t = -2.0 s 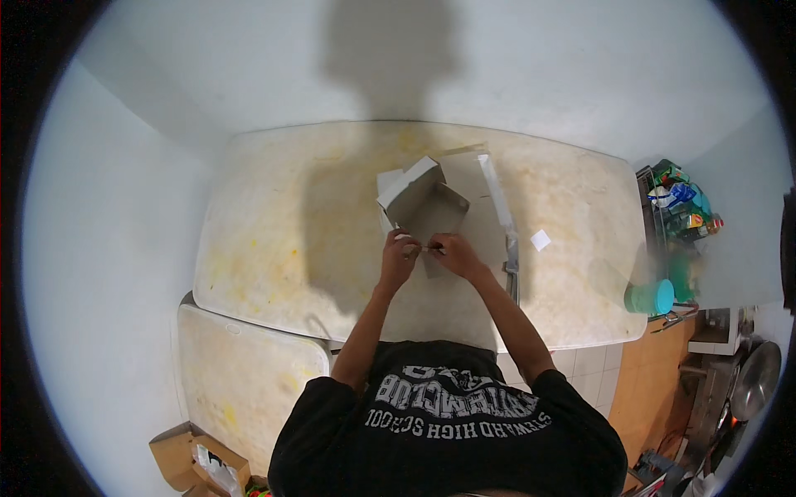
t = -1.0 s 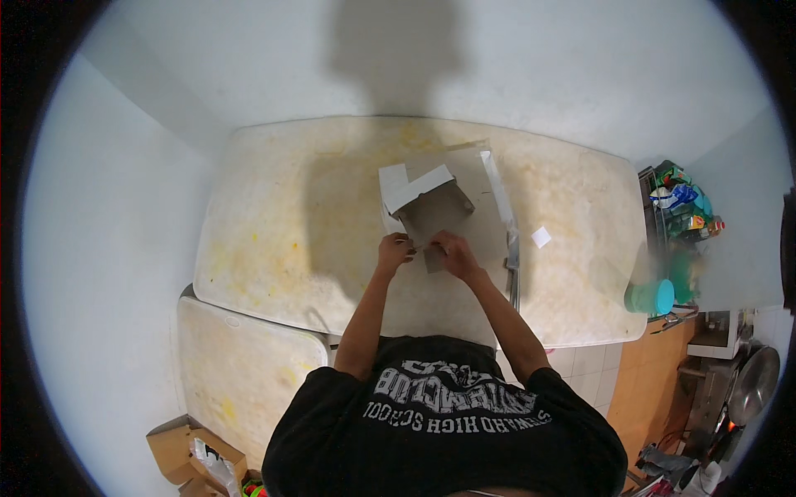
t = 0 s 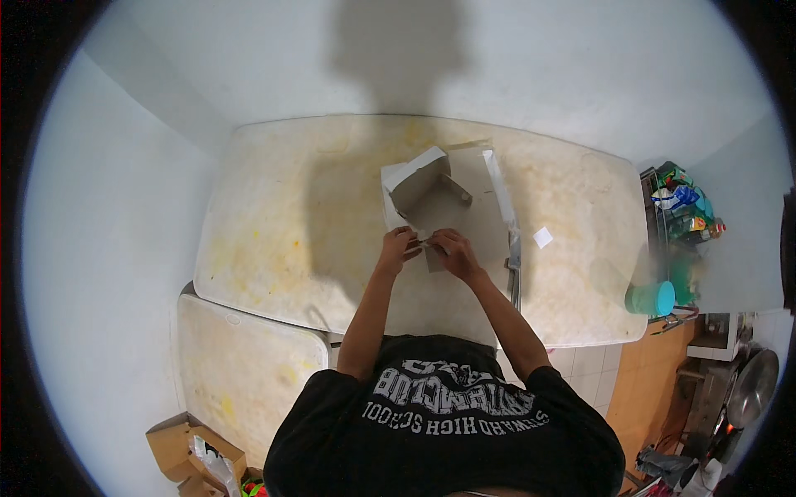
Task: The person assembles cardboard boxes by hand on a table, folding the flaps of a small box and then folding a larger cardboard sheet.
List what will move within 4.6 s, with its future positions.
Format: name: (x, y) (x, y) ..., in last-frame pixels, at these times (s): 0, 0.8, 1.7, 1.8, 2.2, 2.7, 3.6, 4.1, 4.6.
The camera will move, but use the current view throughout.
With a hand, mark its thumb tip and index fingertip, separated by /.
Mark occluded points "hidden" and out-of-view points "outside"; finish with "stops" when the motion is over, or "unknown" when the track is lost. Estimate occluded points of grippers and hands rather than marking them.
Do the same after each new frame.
small white cardboard box: (427, 198) (425, 200) (417, 187) (419, 185) (423, 189) (429, 189) (441, 201) stops
left hand: (414, 229)/(412, 226) (414, 232)/(408, 224) (430, 219)/(431, 213) (433, 215)/(434, 208) (442, 217)/(441, 210) (440, 221)/(439, 213) (419, 231)/(405, 219) (421, 226)/(423, 231) (429, 228)/(431, 231)
right hand: (434, 243)/(431, 238) (435, 240)/(432, 234) (451, 214)/(451, 208) (454, 208)/(458, 200) (456, 208)/(459, 199) (453, 207)/(456, 203) (436, 237)/(434, 234) (436, 227)/(437, 225) (438, 224)/(440, 221)

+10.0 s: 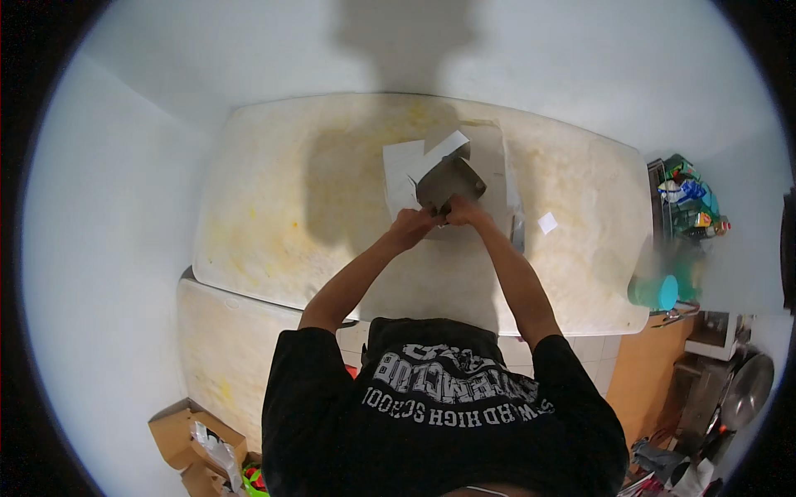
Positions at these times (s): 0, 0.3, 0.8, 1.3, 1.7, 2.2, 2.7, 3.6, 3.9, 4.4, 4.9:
small white cardboard box: (449, 179) (452, 182) (447, 182) (452, 183) (440, 182) (444, 182) (440, 181) (438, 185) (436, 203) (440, 204) (447, 182)
right hand: (440, 218)/(447, 206) (443, 222)/(447, 211) (440, 222)/(443, 212) (445, 222)/(444, 215) (446, 223)/(448, 218) (453, 220)/(451, 215) (452, 220)/(449, 212) (447, 222)/(440, 218) (450, 229)/(444, 227) (443, 228)/(441, 225) (447, 223)/(448, 218)

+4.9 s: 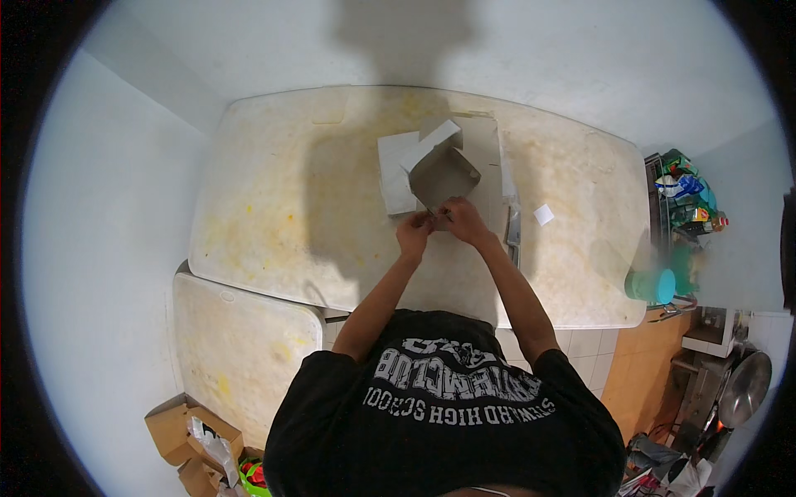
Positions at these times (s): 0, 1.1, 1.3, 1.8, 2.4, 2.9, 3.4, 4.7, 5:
small white cardboard box: (442, 174) (432, 174) (430, 184) (434, 189) (429, 186) (429, 176) (457, 154) (450, 150) (451, 174)
left hand: (430, 217)/(429, 211) (427, 210)/(426, 211) (424, 213)/(424, 213) (428, 207)/(427, 210) (420, 209)/(424, 208) (419, 204)/(418, 203) (433, 198)/(410, 178) (427, 182)/(424, 169) (426, 194)/(411, 182)
right hand: (441, 214)/(442, 209) (437, 222)/(434, 218) (436, 219)/(433, 214) (435, 211)/(435, 206) (436, 215)/(430, 207) (426, 220)/(421, 207) (457, 184)/(456, 179) (447, 197)/(447, 194) (447, 213)/(445, 208)

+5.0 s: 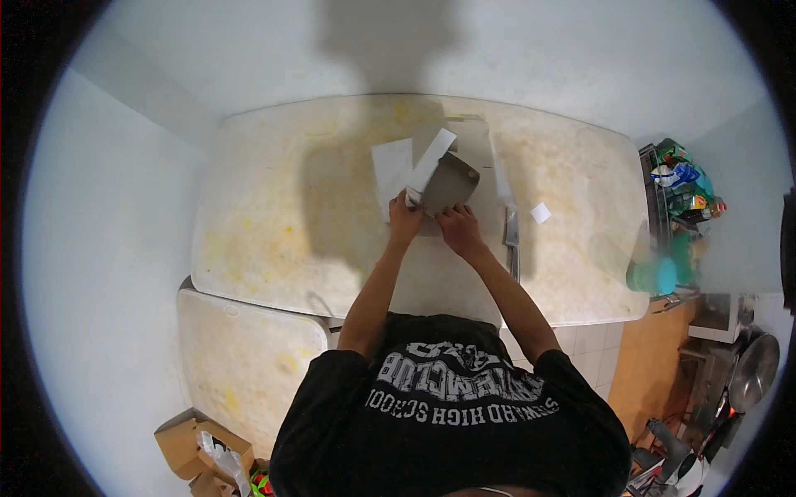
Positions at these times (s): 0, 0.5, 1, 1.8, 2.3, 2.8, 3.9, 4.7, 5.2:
small white cardboard box: (444, 179) (438, 187) (430, 192) (410, 192) (432, 204) (432, 211) (433, 218) (406, 220) (401, 224)
left hand: (421, 200)/(406, 189) (405, 191)/(400, 178) (398, 191)/(401, 183) (384, 189)/(385, 181) (396, 194)/(400, 182) (390, 201)/(400, 180) (411, 225)/(401, 218) (397, 252)/(390, 224) (386, 255)/(383, 228)
right hand: (443, 218)/(440, 213) (459, 203)/(490, 186) (462, 205)/(466, 192) (440, 215)/(448, 197) (458, 201)/(468, 184) (471, 210)/(465, 189) (457, 227)/(463, 220) (448, 226)/(451, 218) (438, 233)/(447, 218)

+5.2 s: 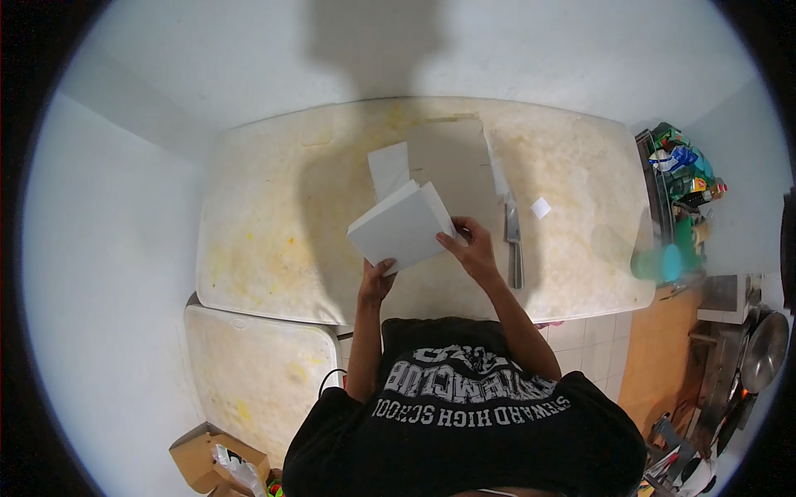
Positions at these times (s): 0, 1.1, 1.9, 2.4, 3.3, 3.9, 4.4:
small white cardboard box: (402, 227) (393, 228) (439, 319) (439, 337) (438, 289) (429, 242) (405, 224)
left hand: (389, 260)/(385, 233) (378, 261)/(380, 238) (437, 309)/(449, 284) (451, 315)/(445, 308) (422, 281)/(414, 241) (408, 244)/(382, 214) (363, 223)/(360, 206)
right hand: (439, 234)/(448, 218) (426, 238)/(439, 218) (475, 305)/(456, 298) (479, 329)/(462, 316) (444, 257)/(442, 244) (456, 244)/(469, 211) (496, 243)/(527, 192)

